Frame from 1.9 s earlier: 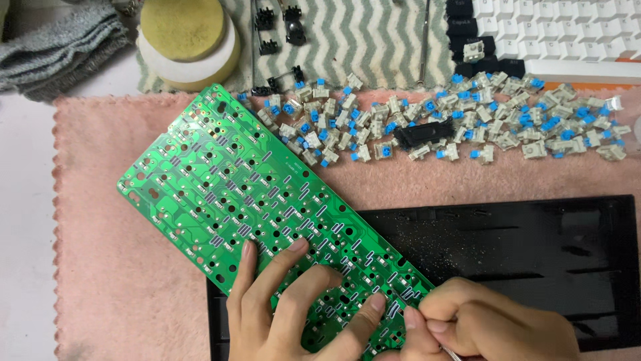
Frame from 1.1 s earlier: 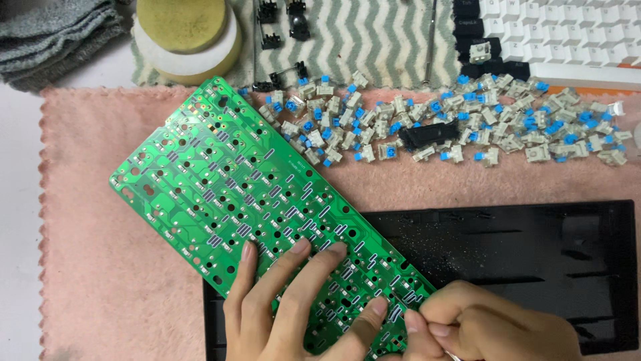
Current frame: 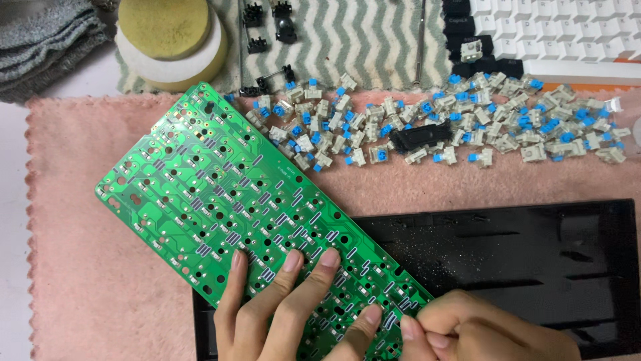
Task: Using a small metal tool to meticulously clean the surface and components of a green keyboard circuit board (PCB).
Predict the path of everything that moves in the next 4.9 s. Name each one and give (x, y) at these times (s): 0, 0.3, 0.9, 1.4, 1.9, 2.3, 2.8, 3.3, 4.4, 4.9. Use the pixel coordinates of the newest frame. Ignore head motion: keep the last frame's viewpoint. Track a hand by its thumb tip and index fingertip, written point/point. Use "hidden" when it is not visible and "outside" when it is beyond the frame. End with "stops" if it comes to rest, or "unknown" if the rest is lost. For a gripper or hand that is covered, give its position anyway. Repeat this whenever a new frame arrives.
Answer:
green keyboard circuit board: (278, 249) (277, 247) (278, 248) (279, 248) (281, 253) (286, 262) (295, 278) (295, 282) (275, 284) (285, 276)
small metal screwdriver: (425, 335) (423, 333) (425, 333) (430, 331) (467, 330) (476, 322) (502, 329) (499, 326) (525, 329) outside
left hand: (375, 297)/(367, 298) (377, 294)/(366, 296) (377, 301)/(369, 308) (378, 301)/(371, 309) outside/(378, 312) (380, 312)/(372, 322) outside/(369, 333) outside/(375, 342) outside/(272, 338) (376, 344)/(385, 339)
right hand: (418, 303)/outside (413, 307)/(447, 356) (418, 300)/outside (422, 304)/outside (432, 315)/(454, 344) (429, 311)/(442, 306) (453, 319)/(457, 317) (450, 320)/(450, 301) (460, 308)/(486, 297) (420, 339)/outside

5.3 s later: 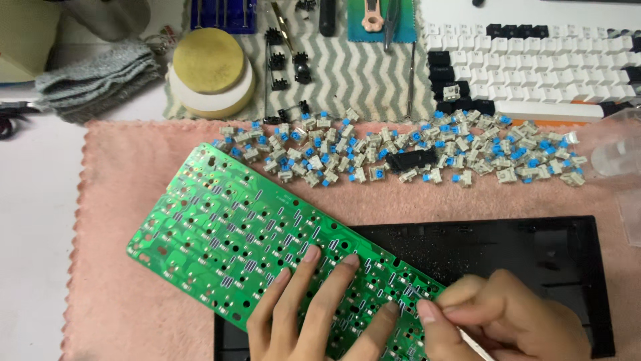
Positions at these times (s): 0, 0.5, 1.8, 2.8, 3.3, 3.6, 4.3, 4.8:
small metal screwdriver: (453, 326) (433, 318) (442, 331) (439, 330) (439, 327) stops
left hand: (388, 297)/(393, 303) (386, 281)/(354, 261) (390, 287)/(387, 288) (390, 287)/(390, 290) stops
right hand: (417, 303)/(458, 333) (412, 301)/(457, 335) (428, 319)/(448, 351) (425, 305)/(455, 348) (424, 307)/(452, 347) (423, 310)/(461, 344) (423, 301)/(456, 346) (424, 300)/(480, 349)

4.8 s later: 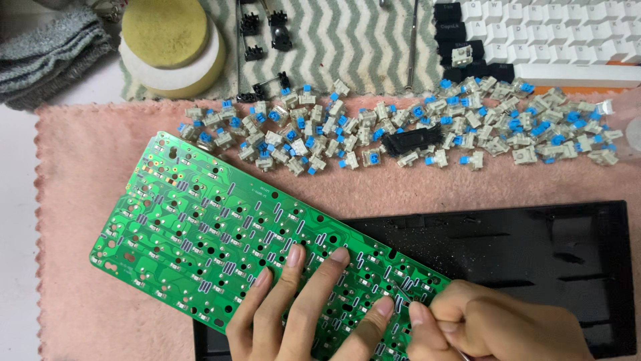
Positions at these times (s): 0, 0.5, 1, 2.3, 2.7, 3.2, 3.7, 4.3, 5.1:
green keyboard circuit board: (280, 259) (282, 258) (282, 259) (285, 258) (286, 257) (287, 257) (287, 265) (299, 279) (308, 302)
small metal screwdriver: (437, 326) (434, 326) (432, 325) (433, 329) (432, 327) (433, 327) (452, 321) (550, 304) (575, 307)
left hand: (383, 290)/(383, 296) (383, 291)/(382, 294) (383, 294)/(382, 294) (383, 294)/(384, 295) (384, 295)/(385, 296) (386, 293)/(387, 296) (384, 295)/(382, 292) (364, 315)/(377, 315) (366, 343)/(350, 298)
right hand: (422, 299)/(484, 358) (424, 297)/(477, 354) (427, 295)/(474, 355) (427, 295)/(477, 359) (428, 295)/(473, 360) (426, 299)/(471, 354) (444, 265)/(480, 302) (486, 266)/(575, 327) (516, 268)/(573, 307)

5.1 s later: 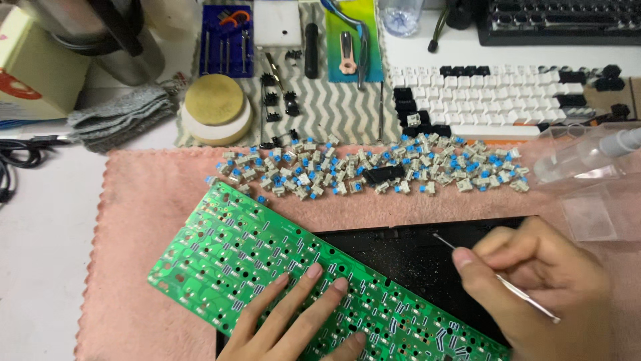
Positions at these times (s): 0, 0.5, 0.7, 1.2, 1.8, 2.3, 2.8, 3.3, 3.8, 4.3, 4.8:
green keyboard circuit board: (312, 293) (302, 284) (299, 286) (300, 286) (303, 286) (314, 284) (322, 282) stops
small metal screwdriver: (497, 278) (447, 336) (452, 333) (454, 322) (466, 309) (460, 324) (464, 328) (441, 345) (450, 340) (442, 354) (439, 356)
left hand: (359, 326)/(345, 285) (363, 320)/(349, 279) (365, 322)/(348, 283) (368, 322)/(347, 283) (369, 322)/(349, 285) (377, 296)/(395, 294) (396, 331)/(394, 265) (372, 328)/(327, 313) (381, 339)/(322, 244) stops
right hand: (460, 257)/(494, 276) (422, 332)/(473, 337) (413, 327)/(461, 332) (416, 316)/(462, 328) (423, 294)/(477, 319) (426, 309)/(478, 332) (427, 306)/(484, 332) (425, 328)/outside (431, 330)/(458, 356) (433, 338)/outside (424, 331)/outside

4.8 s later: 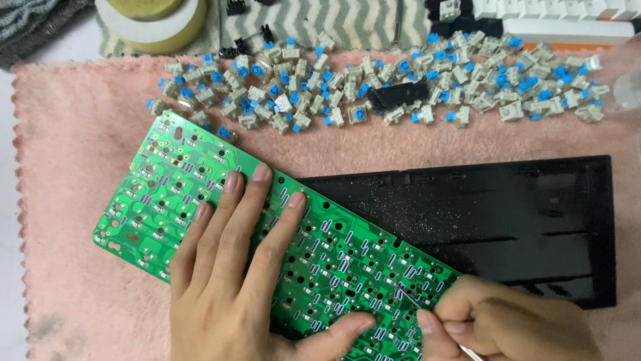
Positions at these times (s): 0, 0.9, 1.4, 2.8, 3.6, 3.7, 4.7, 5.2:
green keyboard circuit board: (294, 247) (296, 249) (280, 258) (273, 253) (275, 246) (276, 246) (270, 247) (271, 245)
small metal screwdriver: (446, 333) (446, 331) (440, 327) (423, 310) (427, 309) (428, 309) (434, 306) (424, 309)
left hand: (376, 315)/(296, 199) (377, 319)/(298, 200) (369, 329)/(292, 201) (368, 323)/(291, 197) (370, 316)/(295, 197) (370, 317)/(296, 197) (358, 326)/(292, 195) (361, 323)/(298, 199)
right hand: (428, 299)/(496, 357) (424, 305)/(492, 360) (418, 298)/(491, 352) (414, 288)/(462, 333) (415, 285)/(465, 332) (415, 287)/(462, 331) (421, 284)/(459, 316) (410, 286)/(453, 326)

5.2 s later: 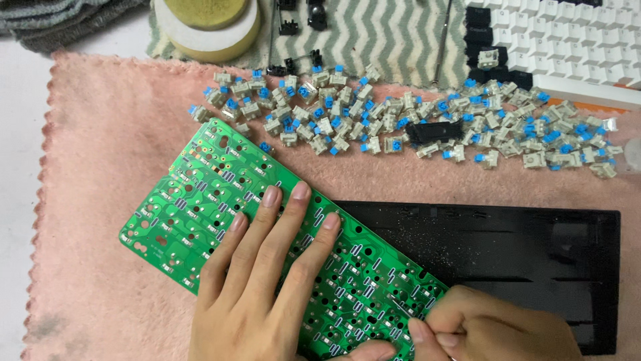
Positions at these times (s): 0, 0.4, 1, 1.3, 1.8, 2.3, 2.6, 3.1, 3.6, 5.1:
green keyboard circuit board: (306, 263) (309, 261) (320, 265) (319, 262) (318, 257) (317, 261) (316, 263) (315, 267) (313, 271) (318, 258)
small metal screwdriver: (436, 338) (432, 334) (470, 333) (456, 334) (430, 332) (477, 319) (464, 333) (506, 317) (507, 314) (455, 335)
left hand: (393, 351)/(335, 219) (402, 346)/(335, 214) (412, 344)/(337, 213) (408, 338)/(333, 212) (410, 330)/(335, 207) (410, 342)/(334, 211) (407, 343)/(333, 211) (407, 353)/(335, 215) (404, 359)/(333, 225) (406, 338)/(336, 213)
right hand: (422, 314)/(463, 359) (422, 312)/(472, 357) (428, 323)/(458, 324) (423, 307)/(457, 338) (418, 306)/(462, 355) (449, 325)/(485, 338) (438, 319)/(485, 347) (484, 297)/(523, 315) (474, 298)/(517, 312) (431, 297)/outside

